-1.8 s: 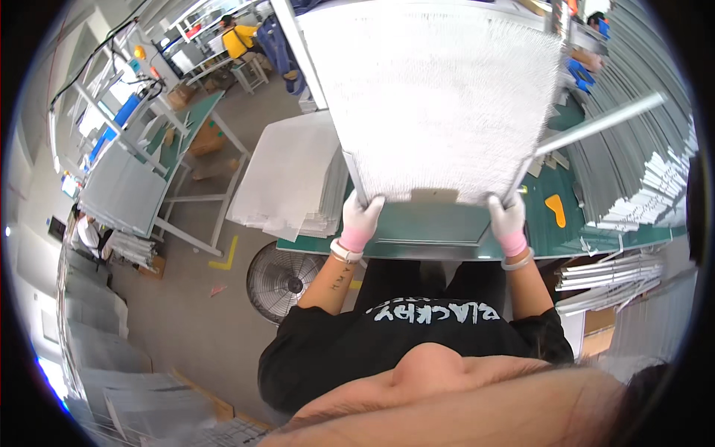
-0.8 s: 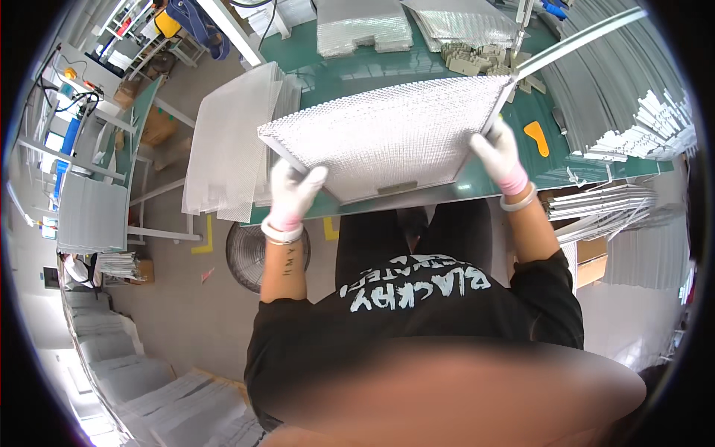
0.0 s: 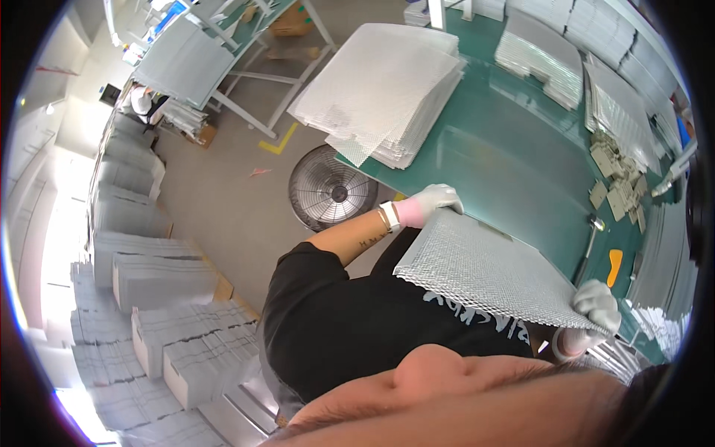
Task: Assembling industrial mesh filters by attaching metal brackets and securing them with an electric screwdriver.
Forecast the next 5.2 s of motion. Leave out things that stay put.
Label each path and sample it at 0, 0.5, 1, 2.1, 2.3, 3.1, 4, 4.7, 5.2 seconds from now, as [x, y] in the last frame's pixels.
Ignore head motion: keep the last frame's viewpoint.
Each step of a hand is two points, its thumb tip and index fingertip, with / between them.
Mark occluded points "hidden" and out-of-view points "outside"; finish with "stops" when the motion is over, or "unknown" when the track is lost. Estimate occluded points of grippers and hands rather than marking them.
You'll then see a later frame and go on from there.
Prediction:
metal-framed mesh filter: [492, 274] [482, 273] [522, 246] [536, 200] [529, 197] [520, 195] [523, 193] [521, 208] [591, 182]
left hand: [448, 214]/[461, 211] [496, 242]/[508, 237] [458, 187]/[487, 209] [461, 143]/[450, 107] [464, 141]/[455, 112] [475, 132]/[443, 91] [469, 122]/[455, 97] [469, 134]/[460, 110] [588, 139]/[611, 135]
right hand: [589, 330]/[586, 320] [570, 345]/[570, 325] [595, 287]/[595, 276] [621, 237]/[624, 201] [604, 222]/[587, 185] [564, 184]/[544, 140] [562, 174]/[532, 136] [506, 155]/[520, 138] [574, 259]/[587, 252]

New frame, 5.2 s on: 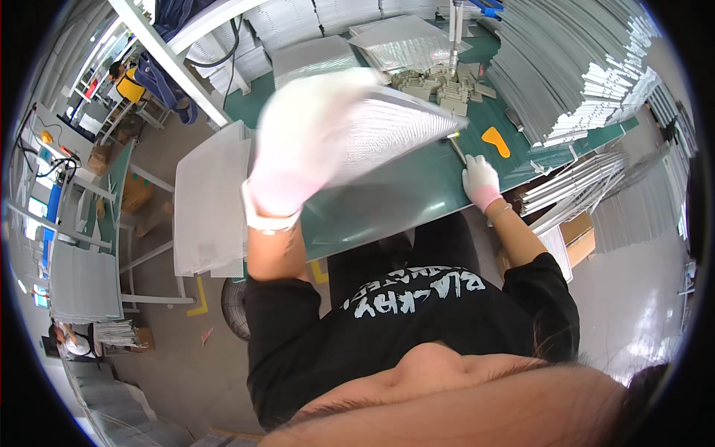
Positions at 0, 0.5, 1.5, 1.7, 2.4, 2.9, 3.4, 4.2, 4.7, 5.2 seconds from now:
metal-framed mesh filter: [374, 134] [338, 151] [342, 141] [339, 143] [342, 133] [343, 132] [344, 131] [344, 128] [334, 131] [338, 128]
black-handled hammer: [464, 159] [532, 97] [476, 153] [476, 145] stops
electric screwdriver with screw feeder: [457, 17] [457, 17] [457, 17] [457, 17] [436, 16] [427, 33] [449, 18] [447, 11] [424, 39] [424, 54]
left hand: [344, 113]/[356, 90] [433, 136]/[429, 92] [442, 122]/[432, 110] [440, 119]/[427, 110] [440, 114]/[430, 109] [441, 119]/[438, 109] [439, 123]/[438, 110] [438, 119]/[437, 107] [438, 126]/[440, 112] [436, 131]/[434, 118]
right hand: [464, 173]/[469, 158] [546, 152]/[540, 107] [485, 149]/[480, 125] [471, 17]/outside outside outside outside outside outside [418, 7]/[404, 2]

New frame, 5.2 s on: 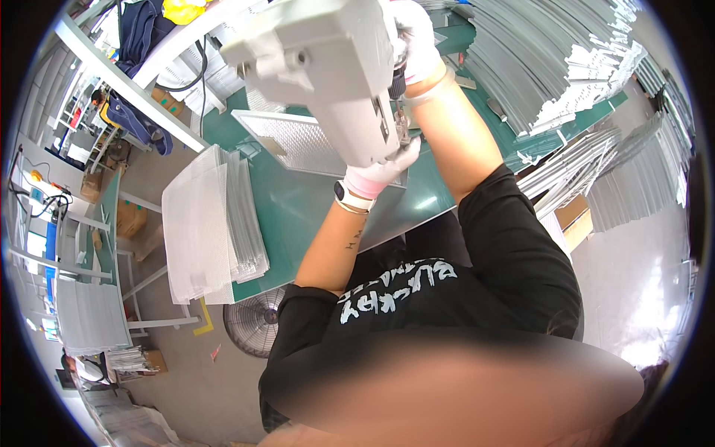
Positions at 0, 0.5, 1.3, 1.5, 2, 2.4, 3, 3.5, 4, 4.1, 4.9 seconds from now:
metal-framed mesh filter: [309, 145] [338, 217] [411, 260] [411, 261] [411, 261] [415, 259] [417, 261] [409, 254] [505, 229] hidden hidden
electric screwdriver with screw feeder: [385, 61] [397, 31] [410, 115] [408, 124] [406, 139] [423, 152] [428, 152] [458, 36] hidden hidden hidden
left hand: [412, 138]/[408, 124] [372, 288]/[364, 286] [399, 247]/[385, 240] [402, 247]/[388, 244] [403, 250]/[399, 238] [413, 254]/[410, 233] [414, 257]/[411, 235] [399, 235]/[387, 228] [502, 234]/[528, 183] [536, 229]/[572, 178] [570, 220]/[590, 184]
right hand: [376, 9]/[361, 5] outside [397, 82]/[390, 85] [392, 100]/[389, 111] [382, 151]/[363, 125] [413, 174]/[381, 123] [416, 187]/[379, 136] outside [539, 231]/[547, 190] [592, 255]/[603, 243] [566, 283]/[570, 282]

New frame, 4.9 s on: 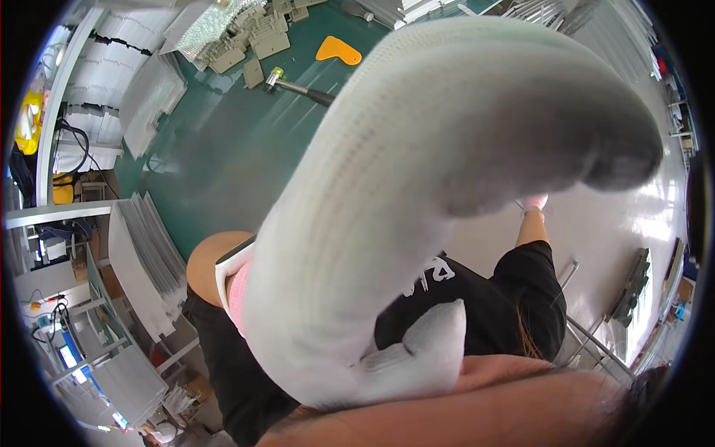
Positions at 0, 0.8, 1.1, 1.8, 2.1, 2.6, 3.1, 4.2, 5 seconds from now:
metal-framed mesh filter: hidden hidden [514, 152] [477, 145] stops
fine notched mesh sheet: [134, 274] [134, 274] [134, 274] [115, 322] [129, 217] [225, 173] stops
left hand: [423, 163]/[446, 71] [391, 166]/[400, 92] [274, 208]/[256, 133] [133, 352]/[123, 341] [210, 269]/[196, 247] [149, 133]/[129, 140] [146, 132]/[141, 138] [145, 123]/[124, 133] [148, 127]/[123, 135]
right hand: [535, 177]/[540, 174] [508, 179]/[521, 181] [508, 164]/[521, 160] [375, 127]/[364, 116] [279, 163]/[258, 151] [255, 160]/[238, 148] stops

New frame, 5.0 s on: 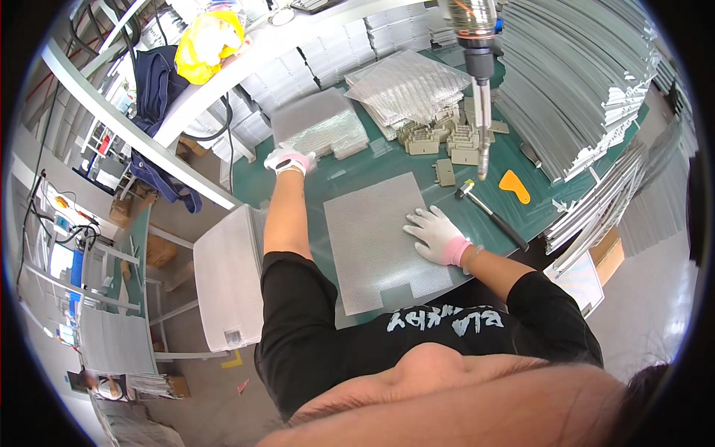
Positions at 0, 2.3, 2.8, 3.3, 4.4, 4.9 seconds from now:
shiny notched mesh sheet: [316, 121] [293, 123] [285, 126] [368, 228] [372, 248] [382, 243]
left hand: [311, 154]/[279, 144] [266, 147]/[266, 143] [278, 138]/[276, 130] [336, 276]/[329, 258] [355, 287]/[332, 272] [352, 287]/[339, 263]

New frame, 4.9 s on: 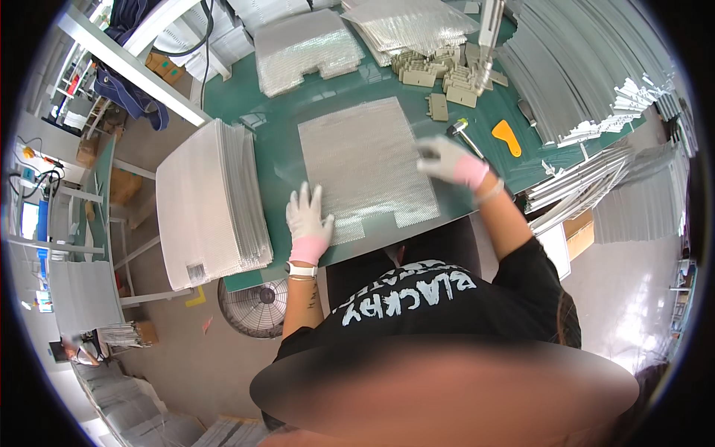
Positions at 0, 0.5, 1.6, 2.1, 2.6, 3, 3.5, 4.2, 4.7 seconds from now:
shiny notched mesh sheet: [411, 20] [414, 9] [437, 32] [459, 34] [438, 45] [367, 135] [371, 156] [380, 178] [372, 194]
shiny notched mesh sheet: hidden hidden [452, 42] [465, 46] [470, 56] [460, 49] stops
small beige bracket: [438, 107] [438, 107] [438, 107] [438, 107] [438, 107] [438, 107] [438, 107] [442, 103] [401, 239]
left hand: [328, 215]/[317, 186] [342, 218]/[332, 194] [344, 211]/[327, 185] [386, 178]/[384, 156] [410, 88]/[409, 73] [348, 208]/[312, 181] [352, 218]/[329, 191] [352, 234]/[348, 200] [362, 258]/[374, 260]
right hand: [422, 167]/[419, 144] [440, 20]/[456, 10] [423, 88]/[441, 53] [442, 47]/[479, 27] [461, 110]/[484, 85] [435, 178]/[449, 130] [425, 191]/[434, 155] [435, 109]/[444, 101] [417, 242]/[415, 226]

